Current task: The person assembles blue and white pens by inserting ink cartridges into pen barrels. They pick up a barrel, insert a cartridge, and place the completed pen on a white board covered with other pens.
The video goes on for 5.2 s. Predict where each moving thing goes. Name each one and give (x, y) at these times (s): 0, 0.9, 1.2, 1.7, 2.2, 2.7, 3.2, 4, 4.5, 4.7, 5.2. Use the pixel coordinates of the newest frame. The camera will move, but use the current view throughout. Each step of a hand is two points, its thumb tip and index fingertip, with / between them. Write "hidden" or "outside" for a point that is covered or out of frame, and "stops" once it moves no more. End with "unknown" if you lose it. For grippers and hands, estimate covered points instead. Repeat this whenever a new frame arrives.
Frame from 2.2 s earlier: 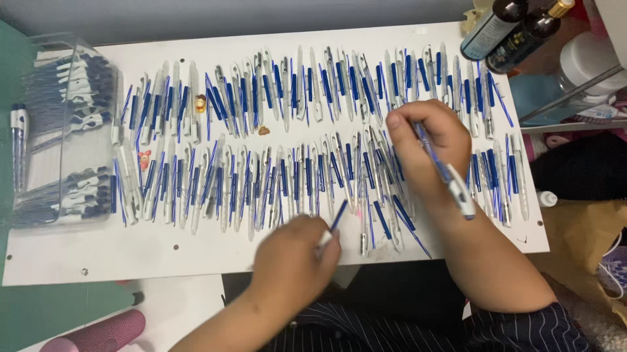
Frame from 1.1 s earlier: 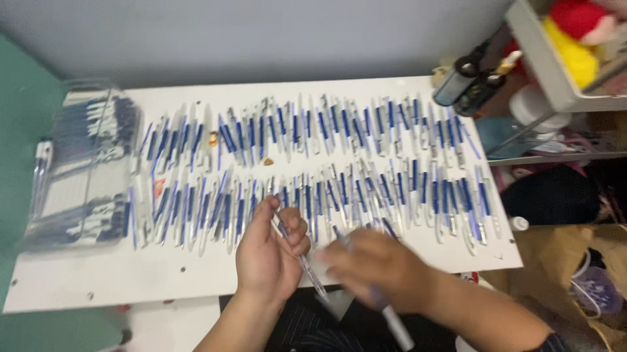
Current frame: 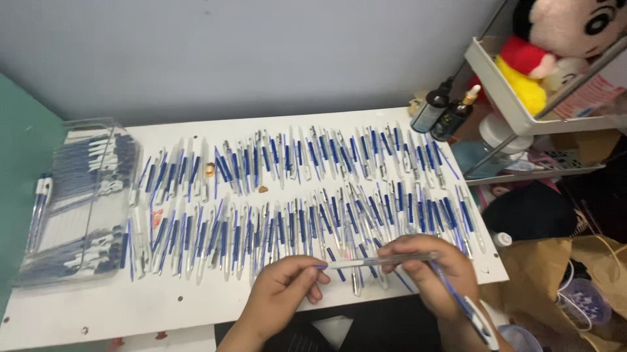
blue and white pen: (458, 300) (486, 264) (490, 261) (519, 260) (431, 280) (424, 280) (418, 282) (351, 292) (347, 283) (350, 282) (365, 272)
clear pen barrel with white clip: (380, 261) (418, 222) (422, 218) (472, 224) (384, 255) (399, 255) (398, 252) (333, 274) (336, 272) (337, 268) (351, 254)
thin blue ink cartridge: (343, 265) (319, 243) (319, 244) (321, 238) (343, 258) (321, 278) (320, 272) (334, 271) stops
left hand: (313, 271)/(326, 268) (299, 256)/(306, 248) (299, 257)/(307, 249) (298, 258)/(305, 250) (319, 278)/(324, 272) (319, 292)/(305, 310) (316, 286)/(307, 308) (336, 286)/(325, 288) (339, 285)/(327, 285) (340, 283)/(325, 288) (352, 284)/(327, 287)
right hand: (404, 265)/(394, 250) (449, 221)/(440, 209) (445, 212)/(436, 200) (508, 223)/(491, 208) (380, 238)/(374, 243) (388, 231)/(391, 236) (387, 231)/(393, 244) (335, 268)/(355, 278) (337, 265)/(352, 267) (340, 263)/(355, 266) (352, 252)/(360, 269)

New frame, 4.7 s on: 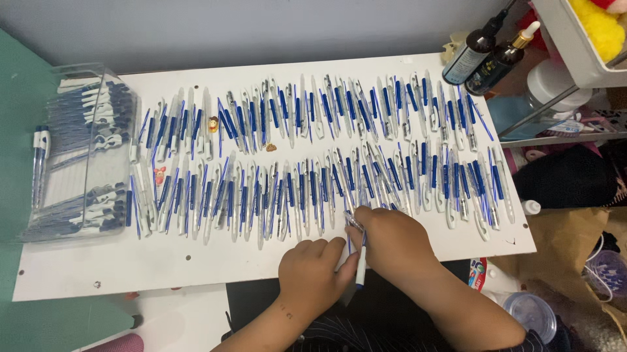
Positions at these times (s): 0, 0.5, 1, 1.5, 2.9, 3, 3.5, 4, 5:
blue and white pen: (362, 250) (380, 242) (457, 250) (452, 245) (519, 202) (538, 207) (533, 214) (490, 258) (429, 277)
clear pen barrel with white clip: (350, 235) (365, 221) (389, 225) (331, 227) (335, 235) (335, 235) (335, 235) (335, 235) hidden
clear pen barrel with white clip: hidden hidden hidden hidden hidden hidden hidden (296, 193) (337, 240)
dark blue pen plunger: hidden hidden hidden hidden hidden hidden hidden (302, 157) (348, 192)
left hand: (353, 251)/(336, 256) (365, 252)/(338, 255) (361, 252)/(357, 232) (329, 269)/(327, 272) (149, 188)/(135, 175) (74, 189)/(71, 166) (70, 198)/(87, 203) (285, 198)/(308, 175) (332, 228)/(356, 211)
right hand: (353, 231)/(369, 234) (367, 220)/(376, 239) (402, 202)/(393, 196) (406, 202)/(407, 183) (493, 168)/(493, 163) (516, 171)/(515, 164) (520, 179)/(518, 170) (470, 217)/(429, 191) (361, 256)/(360, 243)

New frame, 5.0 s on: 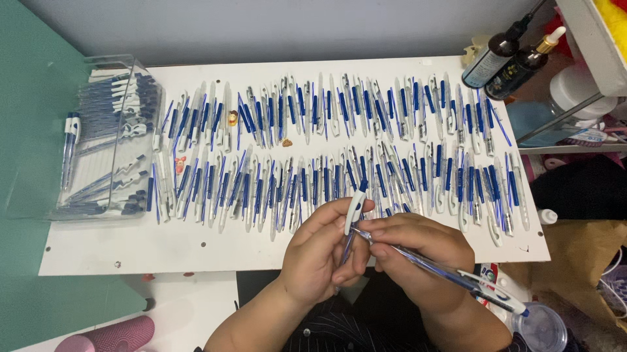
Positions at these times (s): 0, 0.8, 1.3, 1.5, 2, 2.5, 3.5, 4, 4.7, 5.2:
blue and white pen: (441, 272) (428, 271) (443, 226) (441, 204) (432, 195) (455, 209) (420, 259) (422, 261) (439, 255) (448, 246)
clear pen barrel with white clip: (350, 233) (349, 225) (363, 243) (361, 242) (348, 257) (327, 252) (333, 251) (336, 251) (352, 276) (333, 261)
dark blue pen plunger: (363, 186) (356, 182) (379, 208) (383, 212) (369, 217) (340, 189) (346, 195) (348, 195) (387, 235) (391, 224)
left hand: (346, 221)/(370, 205) (344, 228)/(361, 198) (360, 249)/(371, 220) (359, 245)/(376, 222) (361, 255)/(369, 216) (343, 242)/(338, 184) (348, 243)/(343, 192) (351, 242)/(347, 193) (363, 278)/(390, 239) (349, 237)/(367, 225)
right hand: (374, 248)/(373, 235) (367, 233)/(362, 227) (390, 219)/(378, 202) (387, 215)/(385, 212) (380, 207)/(375, 212) (453, 205)/(380, 193) (363, 239)/(357, 229) (365, 235)/(357, 227) (395, 233)/(379, 230) (398, 217)/(398, 209)

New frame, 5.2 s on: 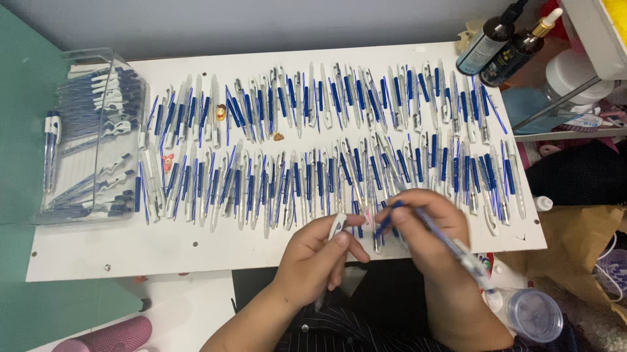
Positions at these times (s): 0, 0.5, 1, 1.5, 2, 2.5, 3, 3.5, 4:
blue and white pen: (446, 241) (398, 250) (415, 241) (385, 291) (366, 282) (448, 263) (541, 252) (545, 267) (446, 249)
clear pen barrel with white clip: (329, 259) (318, 246) (318, 238) (302, 236) (320, 243) (385, 226) (476, 203) (480, 237) (412, 217)
dark blue pen plunger: (387, 220) (351, 228) (333, 226) (340, 233) stops
thin blue ink cartridge: hidden hidden hidden (303, 241) (319, 240) (375, 224) (350, 224) (354, 212) (311, 232)
left hand: (345, 234)/(362, 220) (345, 238)/(350, 231) (334, 235)/(320, 248) (303, 197)/(315, 183) (297, 192)/(317, 186) (318, 204)/(327, 200) (339, 230)/(344, 225) (333, 229)/(336, 224) (315, 235)/(318, 230)
right hand: (394, 212)/(393, 203) (352, 227)/(352, 223) (376, 205)/(376, 196) (343, 254)/(341, 242) (334, 268)/(327, 264) (409, 233)/(410, 223) (514, 204)/(512, 188) (514, 208)/(502, 196) (403, 200)/(399, 200)

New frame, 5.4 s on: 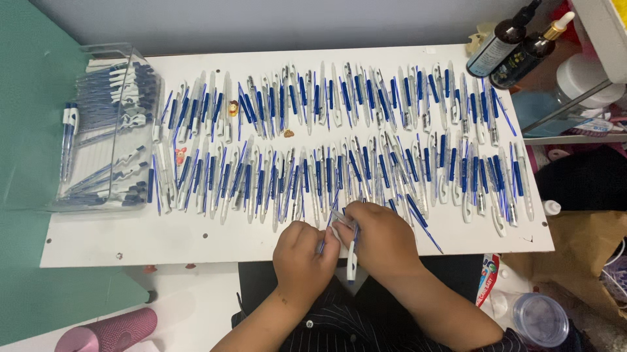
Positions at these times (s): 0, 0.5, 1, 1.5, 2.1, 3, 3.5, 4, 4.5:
blue and white pen: (353, 249) (379, 241) (395, 238) (431, 240) (422, 232) (432, 226) (561, 204) (553, 211) (465, 245)
clear pen barrel with white clip: (339, 225) (366, 210) (379, 204) (360, 225) (332, 220) (334, 214) (333, 222) stops
thin blue ink cartridge: (326, 233) (336, 220) (338, 220) hidden hidden (339, 225) stops
left hand: (326, 230)/(315, 250) (336, 228)/(326, 248) (340, 229)/(330, 241) (356, 240)/(358, 225) (336, 245)/(329, 226) (342, 232)/(332, 216) (61, 158)/(77, 132) (82, 161)/(91, 151) (330, 183)/(344, 177)
right hand: (340, 226)/(352, 226) (362, 213)/(371, 219) (372, 207)/(383, 212) (389, 198)/(384, 196) (381, 203)/(384, 183) (401, 193)/(405, 182) (539, 166)/(539, 158) (533, 169)/(535, 163) (417, 206)/(408, 187)

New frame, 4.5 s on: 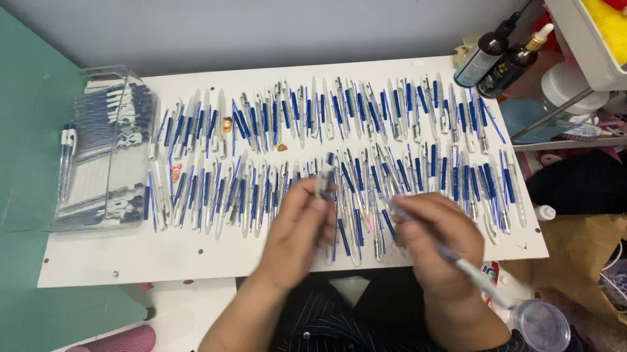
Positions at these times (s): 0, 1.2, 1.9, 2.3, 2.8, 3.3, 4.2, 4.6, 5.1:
blue and white pen: (456, 260) (406, 283) (449, 266) (428, 255) (434, 294) (418, 301) (431, 269) (536, 247) (443, 230)
clear pen barrel with white clip: (322, 200) (344, 228) (370, 256) (359, 253) (342, 251) (343, 252) (368, 250) (323, 234) (231, 244)
dark blue pen plunger: (330, 159) (353, 190) (396, 242) (381, 236) (365, 215) (362, 216) (384, 222) (487, 194) (394, 192)
left hand: (321, 200)/(336, 194) (349, 235)/(346, 216) (374, 260)/(394, 236) (366, 255)/(384, 227) (354, 246)/(365, 206) (354, 244)/(360, 208) (369, 255)/(379, 216) (334, 230)/(339, 206) (224, 214)/(225, 197)
right hand: (407, 222)/(398, 203) (369, 252)/(362, 232) (408, 235)/(398, 229) (391, 225)/(380, 220) (381, 269)/(370, 250) (371, 262)/(361, 248) (381, 232)/(380, 218) (488, 191)/(502, 183) (385, 198)/(390, 178)

